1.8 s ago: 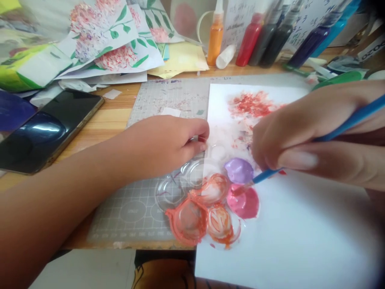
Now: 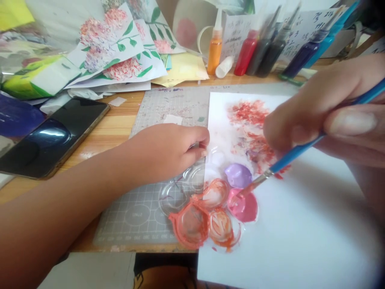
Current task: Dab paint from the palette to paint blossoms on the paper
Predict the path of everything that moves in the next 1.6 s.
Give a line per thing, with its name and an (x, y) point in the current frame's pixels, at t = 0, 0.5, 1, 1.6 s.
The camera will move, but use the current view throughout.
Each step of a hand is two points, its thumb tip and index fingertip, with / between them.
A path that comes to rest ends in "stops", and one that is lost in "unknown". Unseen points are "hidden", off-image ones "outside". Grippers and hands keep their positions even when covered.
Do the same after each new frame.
blue paintbrush: hidden (325, 125) (322, 132) (333, 116)

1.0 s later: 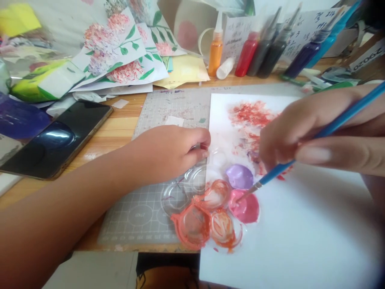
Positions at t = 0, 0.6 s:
blue paintbrush: (322, 133) (332, 117)
right hand: (303, 159)/(269, 159) (299, 141)/(287, 144)

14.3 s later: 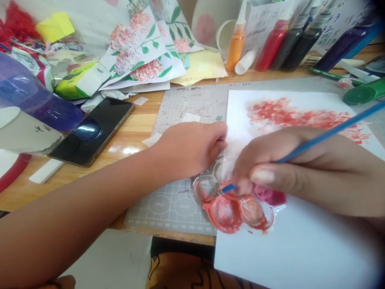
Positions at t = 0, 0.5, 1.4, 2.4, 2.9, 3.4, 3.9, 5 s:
blue paintbrush: (304, 148) (303, 154) hidden (290, 157) (281, 159) (286, 163) hidden outside
left hand: (221, 146)/(214, 150) (222, 144)/(215, 150) (221, 147)/(214, 151) (223, 146)/(219, 152) (225, 153)/(218, 153) (224, 145)/(219, 148) (218, 146)/(208, 153) (214, 147)/(206, 154)

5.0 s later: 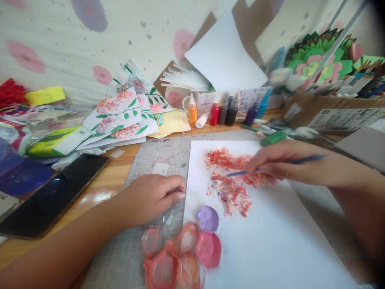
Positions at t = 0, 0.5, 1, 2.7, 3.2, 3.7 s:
blue paintbrush: (280, 162) (281, 159) (271, 176) hidden hidden (209, 204)
right hand: (257, 168)/(247, 176) (263, 165)/(267, 167) (280, 178)/(276, 173) unknown

